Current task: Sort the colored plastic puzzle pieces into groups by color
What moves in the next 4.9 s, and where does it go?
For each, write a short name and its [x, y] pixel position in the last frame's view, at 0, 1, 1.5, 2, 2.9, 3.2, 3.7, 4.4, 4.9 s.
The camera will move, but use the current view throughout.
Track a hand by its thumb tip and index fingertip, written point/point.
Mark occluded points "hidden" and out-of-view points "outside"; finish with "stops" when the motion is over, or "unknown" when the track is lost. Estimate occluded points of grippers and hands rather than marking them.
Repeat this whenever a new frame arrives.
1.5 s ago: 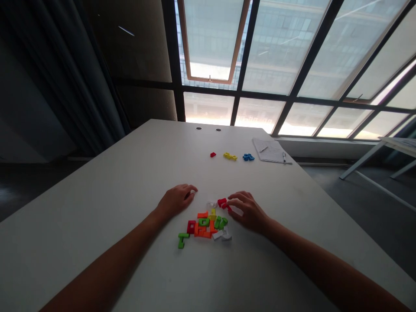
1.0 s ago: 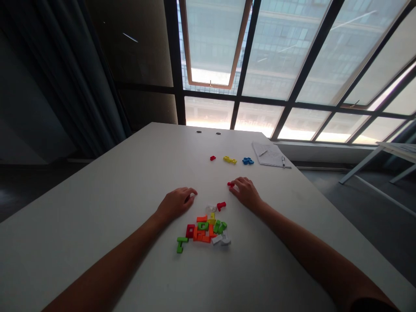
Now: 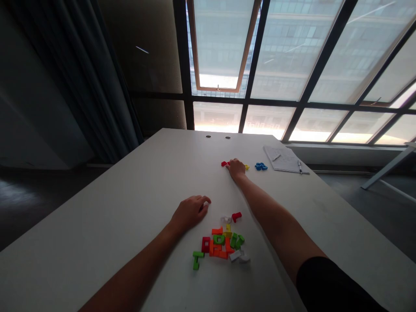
red plastic bolt: [237, 217] [237, 217] [237, 195] [227, 171] [227, 166] [226, 167] hidden hidden hidden
red square nut: [206, 244] [206, 244] [206, 244] [206, 244] [206, 244] [206, 244] [206, 244] [205, 220] [210, 210]
right hand: [227, 166]/[231, 165] [243, 215]/[238, 216] [243, 204]/[237, 197] [230, 177]/[227, 171] [229, 172]/[224, 167] [231, 175]/[225, 173] [240, 222]/[231, 224] [207, 234]/[203, 227] [220, 209]/[216, 209]

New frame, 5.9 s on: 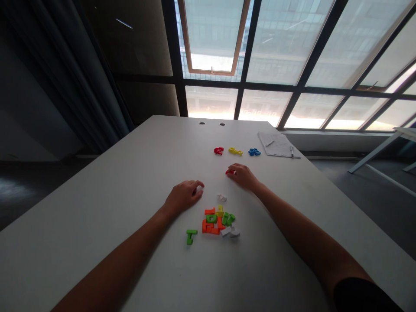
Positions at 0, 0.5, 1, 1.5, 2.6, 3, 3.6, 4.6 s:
red square nut: [229, 172] [227, 155] [223, 153] [221, 152] hidden hidden hidden hidden
white plastic piece: [222, 198] [222, 198] [222, 198] [222, 198] [248, 174] [262, 165] stops
white plastic piece: [235, 233] [235, 233] [235, 233] [235, 233] [235, 233] [235, 233] [236, 233] [272, 173]
right hand: [229, 173]/[227, 173] [228, 156]/[227, 156] [228, 156]/[224, 152] [227, 156]/[223, 150] [247, 174]/[243, 171] [264, 168]/[262, 160] [244, 235]/[238, 234] [274, 173]/[270, 173]

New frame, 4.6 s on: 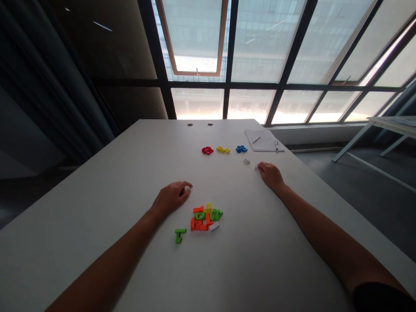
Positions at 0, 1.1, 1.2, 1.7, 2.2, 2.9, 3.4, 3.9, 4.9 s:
white plastic piece: [257, 167] [246, 163] [246, 163] [246, 163] [246, 163] [246, 163] hidden hidden hidden
white plastic bolt: [214, 226] [214, 226] [214, 226] [214, 226] [211, 228] [211, 218] [249, 165] [249, 160] hidden
right hand: [259, 167]/[257, 168] [252, 165]/[247, 163] [252, 166]/[246, 163] [240, 175]/[235, 176] [217, 234]/[215, 233] [218, 217]/[215, 218] [254, 166]/[252, 167] [256, 164]/[252, 160] [242, 171]/[237, 172]

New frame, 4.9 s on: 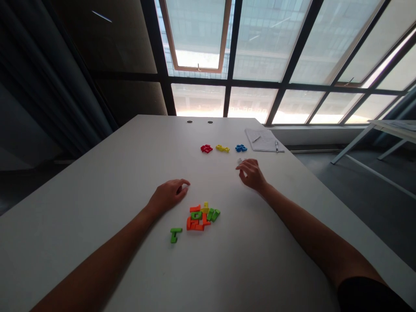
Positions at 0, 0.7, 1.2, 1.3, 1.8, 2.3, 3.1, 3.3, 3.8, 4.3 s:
green plastic bolt: [211, 214] [220, 194] [220, 182] [215, 177] [209, 161] [208, 162] [208, 162] [208, 162] hidden hidden
green plastic bolt: [216, 215] [216, 215] [216, 215] [216, 215] [216, 215] [216, 215] [206, 181] [202, 170] [205, 163] [208, 163]
right hand: [241, 171]/[237, 172] [220, 191]/[219, 193] [223, 189]/[218, 188] [221, 188]/[215, 182] [207, 169]/[207, 161] [207, 187]/[205, 189] [211, 194]/[206, 183] [203, 183]/[200, 174] [204, 173]/[205, 164] [206, 173]/[203, 168]

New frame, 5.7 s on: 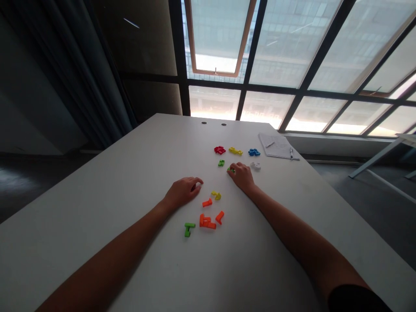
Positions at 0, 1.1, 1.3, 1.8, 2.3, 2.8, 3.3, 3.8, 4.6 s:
green square nut: [231, 170] [224, 163] stops
yellow plastic piece: [216, 195] [216, 195] [216, 195] [216, 195] [216, 195] [217, 188] [236, 163] [236, 153] [239, 154]
left hand: [199, 187]/[202, 185] [199, 187]/[202, 185] [199, 187]/[202, 185] [197, 189]/[194, 190] [196, 189]/[198, 181] [200, 188]/[192, 162] [202, 191]/[199, 170] [203, 192]/[200, 177] [203, 191]/[200, 176]
right hand: [229, 170]/[230, 170] [227, 169]/[225, 159] [227, 170]/[226, 159] [226, 176]/[221, 171] [216, 194]/[212, 193] [218, 191]/[214, 188] [238, 164]/[238, 166] [239, 158]/[237, 158] [227, 213]/[221, 213]

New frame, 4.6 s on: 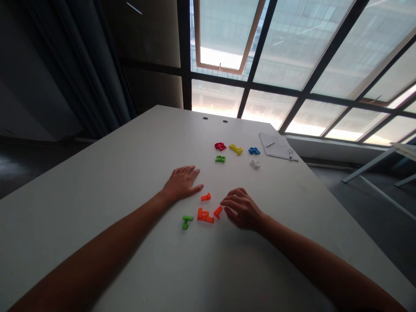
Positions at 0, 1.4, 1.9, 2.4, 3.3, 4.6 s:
orange plastic bolt: [218, 211] [241, 161] stops
orange plastic bolt: [206, 198] [206, 198] [206, 198] [217, 189] [240, 163] [240, 164]
orange plastic bolt: [209, 219] [209, 219] [209, 219] [209, 219] [209, 219] [241, 181]
right hand: [225, 208]/[219, 207] [239, 167]/[240, 162] [234, 176]/[229, 172] [219, 191]/[215, 190] [241, 166]/[240, 160] [242, 183]/[240, 183]

